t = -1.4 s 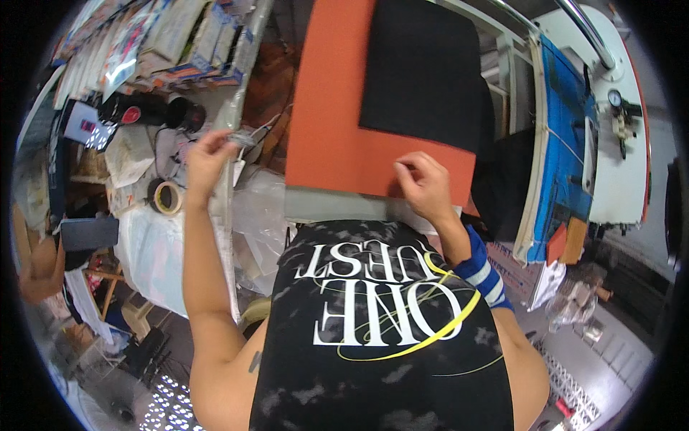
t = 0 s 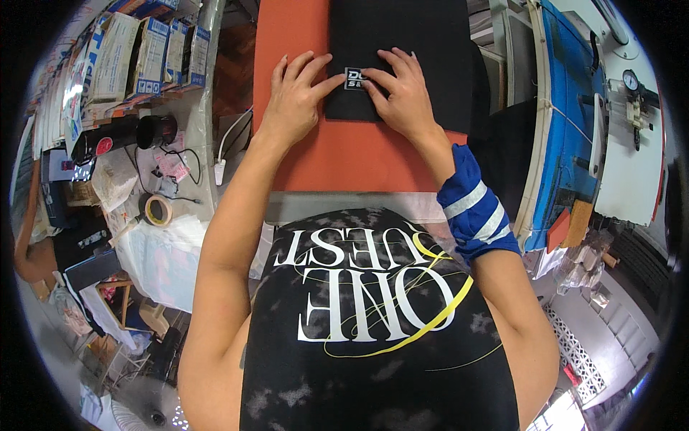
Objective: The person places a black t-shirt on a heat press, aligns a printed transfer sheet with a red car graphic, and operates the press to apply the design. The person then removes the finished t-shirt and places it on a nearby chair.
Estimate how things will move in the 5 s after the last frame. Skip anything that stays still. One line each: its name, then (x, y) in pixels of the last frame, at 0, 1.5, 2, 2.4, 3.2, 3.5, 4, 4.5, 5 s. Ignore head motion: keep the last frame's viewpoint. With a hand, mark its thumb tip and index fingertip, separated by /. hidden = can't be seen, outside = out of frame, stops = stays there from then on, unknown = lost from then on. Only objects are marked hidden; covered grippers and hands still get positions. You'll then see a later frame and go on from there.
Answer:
heat press head with blue platen: (592, 129) (592, 129) (592, 129) (592, 129) (592, 129) (592, 129) (589, 125) (574, 133) (478, 164)
left hand: (314, 91)/(340, 77) (317, 92)/(349, 78) (316, 90)/(349, 76) (315, 90)/(349, 76) (315, 89)/(348, 76) (300, 78)/(320, 58) (229, 169)/(229, 160) (266, 205)/(268, 199) (271, 220)/(274, 214)

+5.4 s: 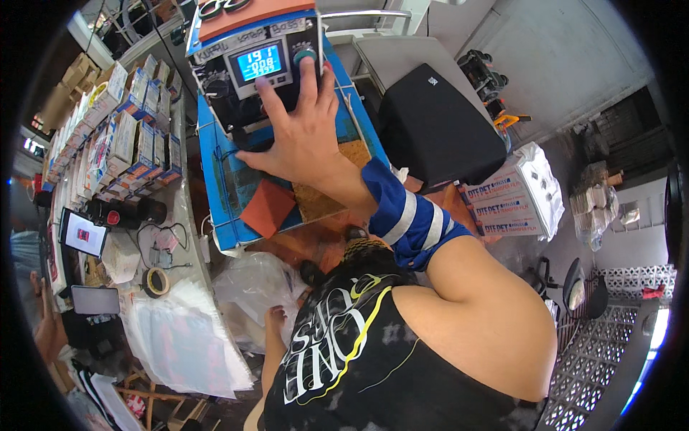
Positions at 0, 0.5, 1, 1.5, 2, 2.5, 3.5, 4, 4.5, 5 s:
black t-shirt with red car print: (439, 127) (410, 140) (494, 199) (540, 347) outside (557, 401) (478, 378) (478, 378) hidden hidden
left hand: (277, 306)/(280, 301) (336, 315)/(336, 312) (450, 202)/(432, 186) (503, 352)/(498, 355) unknown
right hand: (250, 150)/(259, 83) (418, 76)/(428, 74) (474, 194)/(462, 197) (543, 315)/(561, 315) unknown

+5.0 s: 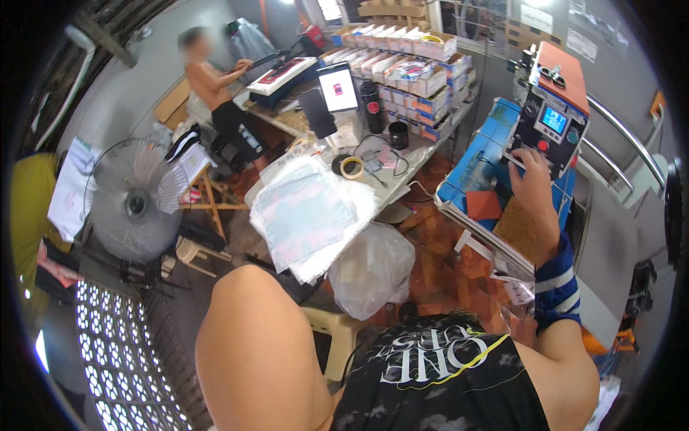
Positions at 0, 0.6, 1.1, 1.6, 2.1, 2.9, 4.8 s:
black t-shirt with small logos: hidden hidden hidden hidden hidden (517, 139) (576, 86)
heat press head with blue platen: (527, 151) (527, 156) (524, 154) (522, 152) (523, 150) (574, 171) (626, 210)
left hand: (332, 254)/(336, 239) (377, 205)/(378, 199) (468, 271)/(469, 266) (537, 426)/(536, 428) (402, 218)/(402, 218) (446, 173)/(447, 172) (497, 68)/(502, 55)
right hand: (509, 167)/(512, 155) (505, 159)/(518, 156) (504, 163)/(512, 156) (507, 163)/(507, 154) (501, 165)/(504, 156) (575, 207)/(584, 223) unknown

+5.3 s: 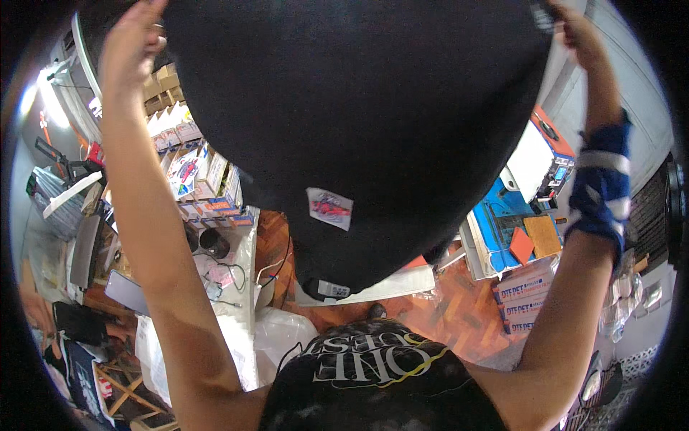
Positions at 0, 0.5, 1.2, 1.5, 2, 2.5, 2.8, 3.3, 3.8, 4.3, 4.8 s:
black t-shirt with small logos: (355, 119) (331, 68) (346, 220) (346, 229) (347, 230) (339, 222) (346, 221) (343, 226) (348, 237) (355, 232) (350, 227)
left hand: outside/(156, 7) (174, 1)/outside (269, 286)/(272, 284) (264, 314)/(268, 311) (259, 277)/(257, 272) (268, 155)/(260, 145) (304, 165)/(305, 150) (263, 186)/(268, 202) (274, 293)/(276, 295) (290, 151)/(288, 155) (315, 160)/(308, 150)
right hand: (557, 10)/(551, 7) (484, 11)/(478, 2) (438, 274)/(441, 264) (450, 291)/(450, 281) (442, 272)/(446, 272) (381, 241)/(388, 220) (383, 244)/(390, 223) (409, 218)/(416, 213) (432, 263)/(433, 271) (407, 150)/(410, 155) (364, 154)/(373, 145)

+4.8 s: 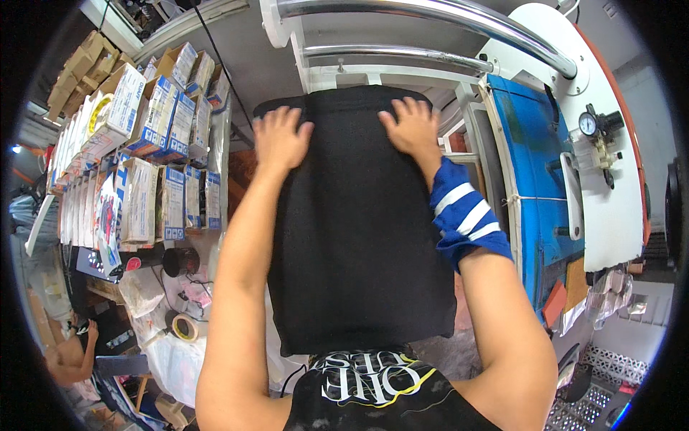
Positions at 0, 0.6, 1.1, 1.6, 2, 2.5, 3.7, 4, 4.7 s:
black t-shirt with small logos: (358, 215) (353, 223) (354, 224) (358, 244) (360, 246) (358, 219) (337, 223) (341, 223) (336, 232)
left hand: (308, 126)/(296, 108) (263, 285)/(273, 283) (257, 300)/(262, 296) (255, 301)/(261, 295) (249, 303)/(257, 293) (276, 299)/(278, 292) (222, 153)/(228, 149) (245, 154)/(239, 153) (239, 306)/(246, 308)
right hand: (384, 115)/(398, 100) (454, 265)/(445, 265) (470, 270)/(461, 266) (467, 277)/(462, 273) (466, 278)/(460, 276) (448, 287)/(441, 285) (455, 161)/(445, 160) (450, 170)/(456, 176) (447, 296)/(441, 296)

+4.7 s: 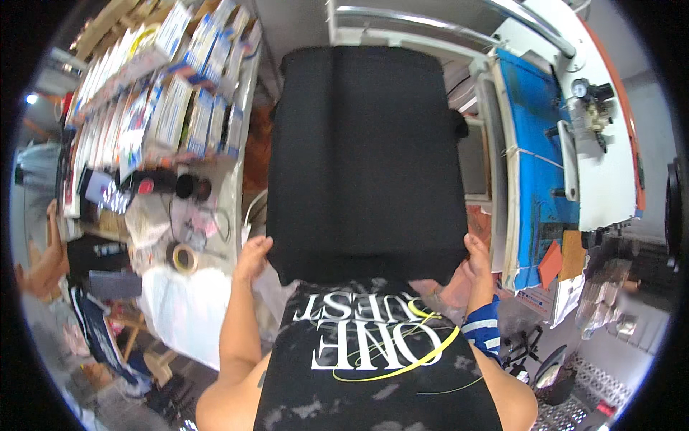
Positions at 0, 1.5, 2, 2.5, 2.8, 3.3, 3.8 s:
red car graphic transfer sheet: (185, 312) (185, 312) (185, 312) (185, 312) (185, 312) (201, 322) (180, 325)
left hand: (271, 238)/(277, 241) (270, 260)/(273, 261) (195, 221)/(196, 219) (184, 197)/(186, 199) (237, 293)/(219, 302) (246, 306)/(234, 311) (191, 352)/(190, 350)
right hand: (467, 235)/(461, 235) (431, 120)/(434, 110) (400, 160)/(398, 150) (379, 203)/(378, 189) (382, 198)/(381, 184) (375, 198)/(374, 181) (376, 200)/(373, 184)

